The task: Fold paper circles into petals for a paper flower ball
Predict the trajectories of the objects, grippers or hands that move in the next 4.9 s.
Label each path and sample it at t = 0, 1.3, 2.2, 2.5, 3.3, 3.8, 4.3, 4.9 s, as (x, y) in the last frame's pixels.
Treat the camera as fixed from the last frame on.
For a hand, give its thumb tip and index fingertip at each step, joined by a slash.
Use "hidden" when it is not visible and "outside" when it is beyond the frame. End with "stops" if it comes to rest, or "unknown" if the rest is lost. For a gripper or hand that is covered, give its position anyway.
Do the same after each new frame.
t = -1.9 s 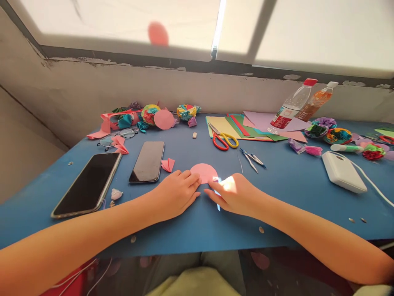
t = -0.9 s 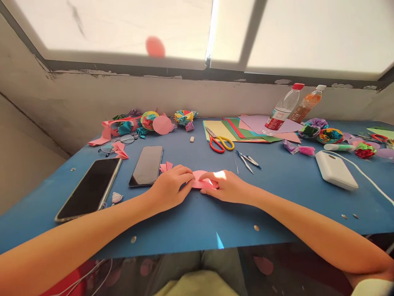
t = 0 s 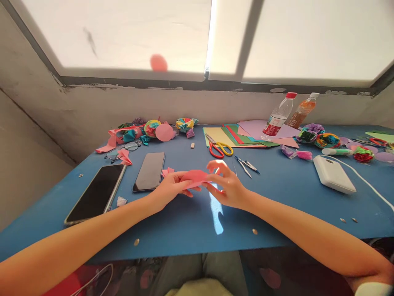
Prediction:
pink paper circle: (194, 178) (211, 199) (234, 179) (226, 174) (210, 172) (210, 171) (199, 175) (224, 183)
pink paper circle: (164, 132) (164, 132) (164, 132) (164, 132) (164, 132) (164, 132) (145, 136) (196, 146)
left hand: (197, 181)/(202, 178) (199, 188)/(201, 191) (194, 168)/(193, 180) (194, 163)/(198, 172) (199, 168)/(195, 160) (196, 168)/(201, 167) (152, 133)/(141, 126) (195, 153)/(193, 147)
right hand: (207, 183)/(204, 183) (200, 192)/(204, 190) (208, 171)/(213, 181) (205, 177)/(206, 182) (206, 175)/(208, 182) (211, 170)/(204, 170) (210, 170)/(204, 170) (223, 156)/(214, 154)

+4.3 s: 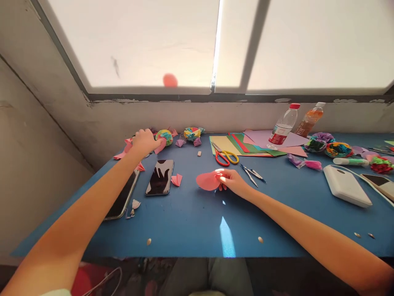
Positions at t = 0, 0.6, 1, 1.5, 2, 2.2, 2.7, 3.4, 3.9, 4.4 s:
pink paper circle: (208, 181) (230, 189) (230, 189) (230, 189) (231, 199) (224, 192) (208, 176) (208, 176) (212, 181) (211, 188)
pink paper circle: (160, 146) (203, 154) (210, 156) (210, 158) stops
left hand: (165, 142)/(155, 136) (203, 161)/(201, 155) (213, 165)/(211, 160) (210, 167)/(205, 166) (221, 211)/(219, 201) (213, 195)/(214, 198) (199, 166)/(193, 154) (200, 172)/(206, 168) (206, 173)/(204, 174) (209, 178)/(207, 178)
right hand: (217, 177)/(212, 177) (229, 164)/(221, 163) (224, 160)/(231, 159) (219, 155)/(225, 158) (233, 179)/(226, 180) (229, 182)/(222, 176) (210, 172)/(212, 175) (216, 177)/(218, 183) (220, 180)/(211, 177) (210, 182)/(211, 185)

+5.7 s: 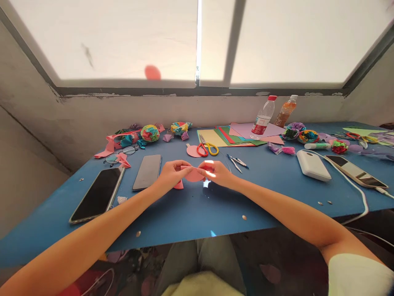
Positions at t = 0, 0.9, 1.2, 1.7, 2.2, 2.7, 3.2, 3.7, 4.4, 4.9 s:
pink paper circle: (194, 174) (200, 171) (200, 166) (196, 171) (198, 169) (197, 168) (198, 169) (197, 168) (197, 165) (196, 168)
left hand: (194, 167)/(192, 170) (193, 170)/(191, 177) (187, 162)/(188, 164) (190, 166)/(191, 169) (196, 173)/(197, 173) (194, 168)/(193, 171) (197, 168)/(196, 174) (195, 170)/(194, 175) (193, 168)/(194, 168) (190, 168)/(195, 164)
right hand: (198, 171)/(199, 174) (202, 166)/(204, 167) (205, 162)/(209, 164) (203, 164)/(208, 170) (199, 168)/(200, 171) (202, 165)/(204, 171) (200, 168)/(205, 172) (200, 169)/(202, 173) (203, 166)/(199, 167) (203, 169)/(199, 168)

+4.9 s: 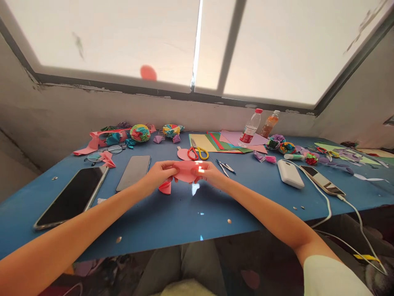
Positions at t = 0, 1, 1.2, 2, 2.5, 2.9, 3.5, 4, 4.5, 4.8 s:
pink paper circle: (186, 171) (185, 177) (185, 177) (184, 181) (185, 179) (190, 176) (184, 170) (185, 168) stops
left hand: (181, 170)/(186, 167) (184, 172)/(185, 173) (185, 172)/(185, 172) (184, 176)/(184, 179) (184, 171)/(182, 177) (186, 184)/(189, 176) (179, 167)/(180, 178) (180, 166)/(183, 165) (178, 167)/(181, 165) (176, 167)/(182, 163)
right hand: (193, 172)/(189, 171) (187, 173)/(184, 175) (187, 172)/(184, 175) (186, 177)/(187, 180) (188, 175)/(201, 180) (193, 165)/(202, 175) (190, 168)/(192, 176) (193, 167)/(192, 171) (194, 167)/(195, 172) (194, 167)/(189, 170)

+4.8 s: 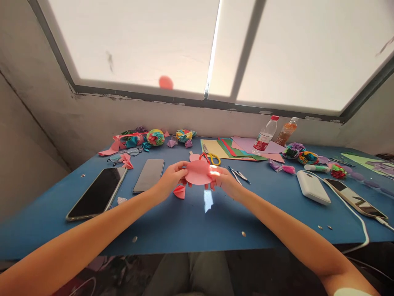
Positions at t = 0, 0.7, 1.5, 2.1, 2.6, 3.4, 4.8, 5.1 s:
pink paper circle: (199, 172) (199, 178) (199, 180) (198, 185) (199, 184) (202, 185) (201, 189) (200, 188)
left hand: (191, 172)/(196, 169) (192, 176)/(198, 172) (199, 175)/(199, 179) (200, 178)/(200, 181) (200, 178)/(204, 177) (196, 183)/(203, 168) (200, 180)/(199, 188) (201, 181)/(201, 186)
right hand: (208, 174)/(203, 176) (213, 175)/(202, 173) (211, 178)/(200, 172) (209, 181)/(201, 177) (207, 181)/(202, 178) (216, 174)/(203, 181) (204, 182)/(204, 183) (205, 182)/(205, 183)

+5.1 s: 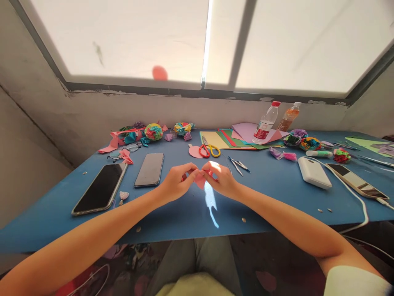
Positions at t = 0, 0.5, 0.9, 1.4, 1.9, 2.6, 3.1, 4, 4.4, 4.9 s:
left hand: (199, 172)/(200, 177) (199, 173)/(198, 178) (197, 175)/(195, 183) (200, 175)/(197, 183) (199, 175)/(196, 183) (202, 184)/(198, 183) (198, 183)/(194, 180) (195, 176)/(195, 180) (192, 169)/(192, 166) (197, 171)/(196, 173)
right hand: (204, 173)/(204, 174) (203, 171)/(204, 175) (202, 169)/(201, 170) (199, 174)/(202, 176) (197, 183)/(201, 185) (199, 183)/(200, 190) (198, 182)/(200, 183) (201, 175)/(211, 182) (202, 173)/(212, 182) (200, 173)/(205, 176)

